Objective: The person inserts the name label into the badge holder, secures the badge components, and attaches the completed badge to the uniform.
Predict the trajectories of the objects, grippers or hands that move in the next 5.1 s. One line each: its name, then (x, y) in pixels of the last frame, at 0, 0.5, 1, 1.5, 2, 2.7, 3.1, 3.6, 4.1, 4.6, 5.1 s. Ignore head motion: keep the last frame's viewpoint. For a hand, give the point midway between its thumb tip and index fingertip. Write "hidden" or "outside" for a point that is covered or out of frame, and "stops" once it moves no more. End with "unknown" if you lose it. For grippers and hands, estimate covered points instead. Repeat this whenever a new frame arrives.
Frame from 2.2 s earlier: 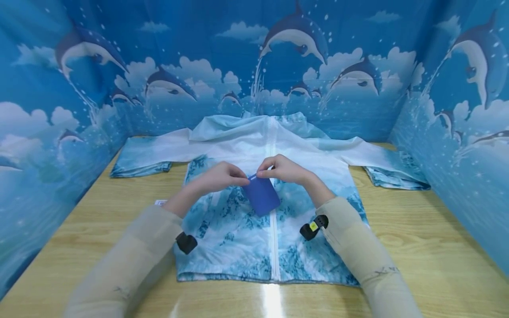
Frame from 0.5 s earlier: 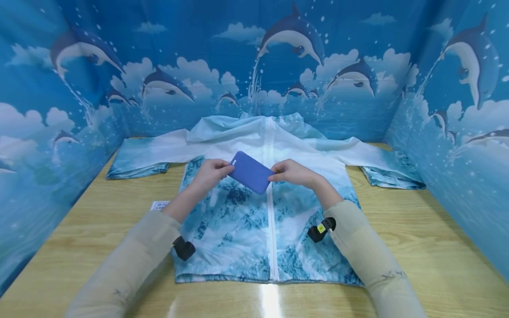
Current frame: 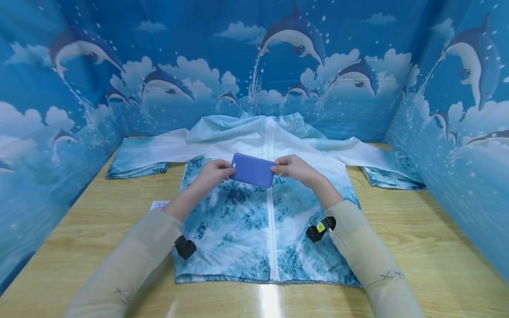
left hand: (233, 171) (237, 170) (239, 170) (240, 170) (242, 172) (240, 171) (240, 172) (242, 167) (241, 164) stops

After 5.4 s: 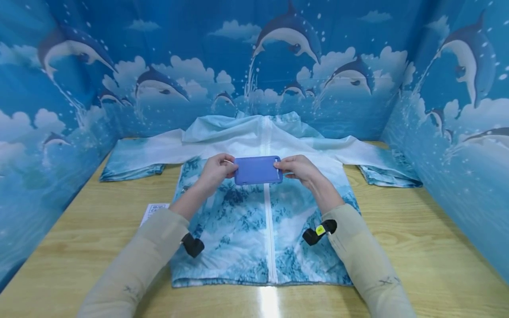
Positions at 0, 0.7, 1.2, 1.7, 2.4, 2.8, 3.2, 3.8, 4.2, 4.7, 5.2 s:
right hand: (273, 166) (275, 167) (276, 168) (275, 167) (277, 167) (278, 166) (279, 167) (280, 167) stops

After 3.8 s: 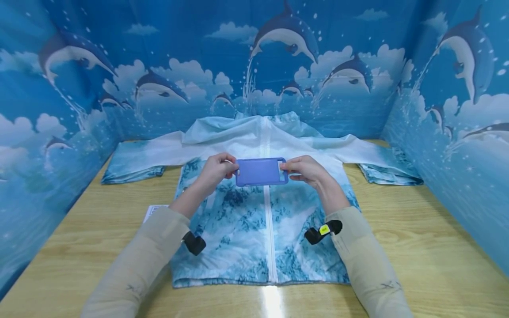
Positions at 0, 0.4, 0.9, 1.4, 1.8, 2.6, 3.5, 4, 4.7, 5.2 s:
blue badge holder frame with clear window: (265, 171) (265, 172) (265, 174) (267, 174) (267, 174) (267, 174) (268, 174) (270, 173) (272, 173) (276, 174)
right hand: (279, 167) (279, 167) (279, 169) (282, 169) (281, 170) (282, 170) (283, 170) (286, 169) (288, 170) (290, 170)

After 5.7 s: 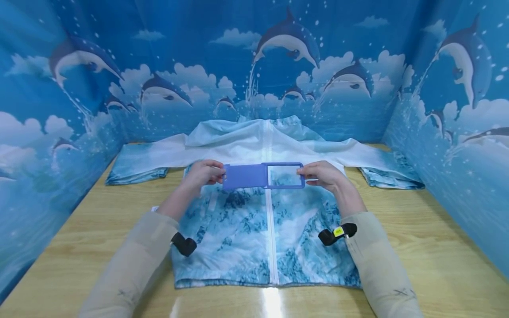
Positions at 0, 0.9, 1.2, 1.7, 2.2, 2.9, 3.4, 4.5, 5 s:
blue badge holder back plate: (245, 177) (215, 180) (207, 191) (198, 207) (197, 210) stops
white printed name card: (155, 208) (155, 208) (155, 208) (155, 208) (155, 208) (155, 208) (155, 208) (155, 220) (157, 220)
left hand: (224, 168) (196, 172) (188, 183) (179, 197) (175, 204) (171, 205) (161, 201) (160, 213) (159, 216)

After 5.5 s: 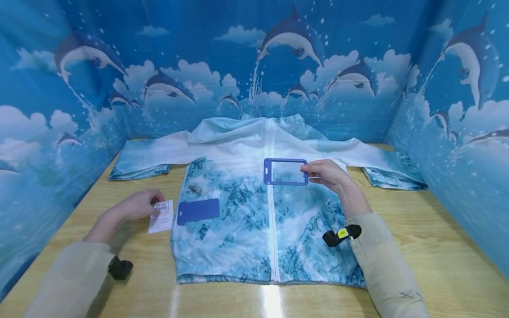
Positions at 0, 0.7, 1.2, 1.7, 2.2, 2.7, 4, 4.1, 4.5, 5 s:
blue badge holder frame with clear window: (285, 171) (287, 172) (287, 171) (287, 172) (286, 172) (283, 172) (274, 170) stops
white printed name card: (161, 216) (160, 216) (156, 204) (168, 189) (193, 170) (221, 166) (266, 165) (267, 165) (270, 167) (273, 168)
left hand: (160, 211) (155, 204) (148, 190) (157, 178) (177, 164) (205, 162) (250, 163) (251, 162) (253, 163) (256, 166)
right hand: (300, 168) (301, 169) (302, 168) (301, 169) (300, 170) (298, 169) (288, 165) stops

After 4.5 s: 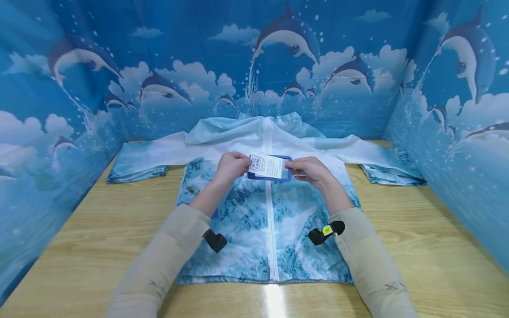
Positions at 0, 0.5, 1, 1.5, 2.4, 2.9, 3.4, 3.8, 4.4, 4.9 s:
white printed name card: (266, 166) (269, 167) (271, 168) (272, 168) (278, 168) stops
left hand: (250, 162) (253, 166) (256, 167) (255, 165) (215, 166) (197, 172) (188, 176) (192, 183) (194, 190) (190, 190)

